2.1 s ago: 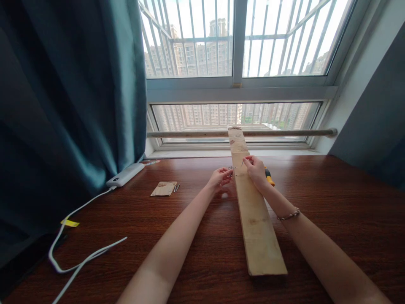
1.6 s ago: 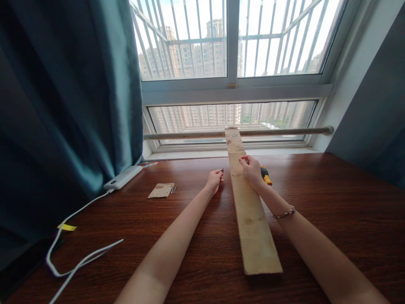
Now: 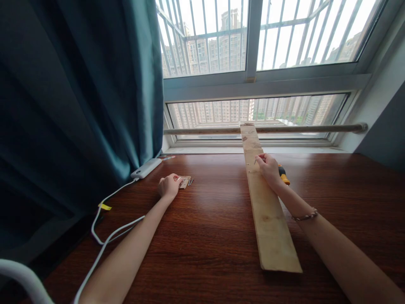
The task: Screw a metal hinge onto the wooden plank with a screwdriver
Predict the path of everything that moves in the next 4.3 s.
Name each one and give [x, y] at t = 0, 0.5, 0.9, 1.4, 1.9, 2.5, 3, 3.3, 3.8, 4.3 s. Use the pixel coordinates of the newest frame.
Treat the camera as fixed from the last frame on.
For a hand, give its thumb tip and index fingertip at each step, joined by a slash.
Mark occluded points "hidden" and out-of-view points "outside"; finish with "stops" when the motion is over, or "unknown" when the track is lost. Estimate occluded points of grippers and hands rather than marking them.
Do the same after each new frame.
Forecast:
long wooden plank: [265, 196] [265, 196] [265, 196] [265, 196] [265, 196] [265, 196] [265, 196] [265, 196] [265, 196] [271, 201]
thin metal screw: [255, 161] [255, 161] [229, 183] [224, 193] [222, 194] hidden hidden hidden hidden hidden
left hand: [182, 178]/[179, 179] [181, 177]/[178, 176] [216, 179]/[218, 179] [227, 197]/[225, 197] [221, 194]/[221, 197] [192, 183]/[191, 184] [191, 180]/[190, 180] [191, 180]/[189, 181] [208, 182]/[206, 176] [253, 181]/[254, 187]
right hand: [257, 156]/[256, 158] [257, 156]/[257, 158] [227, 177]/[230, 178] [222, 189]/[226, 189] [222, 191]/[226, 189] [221, 186]/[223, 186] [221, 185]/[223, 185] [220, 186]/[223, 185] [239, 170]/[241, 180] [276, 199]/[271, 198]

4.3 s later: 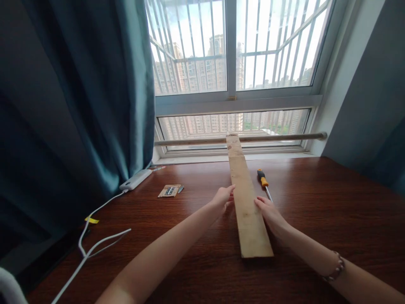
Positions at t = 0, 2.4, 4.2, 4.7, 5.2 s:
long wooden plank: [245, 198] hidden [146, 180] stops
yellow and black screwdriver: [265, 183] [263, 181] [184, 190] [183, 190] [178, 193]
right hand: [253, 198]/[251, 198] [259, 185]/[264, 185] unknown

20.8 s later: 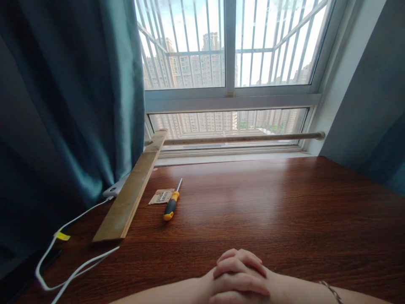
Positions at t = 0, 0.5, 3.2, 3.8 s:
right hand: [238, 271]/[224, 266] [239, 268]/[227, 267] [231, 272]/[230, 274] [235, 277]/[227, 280]

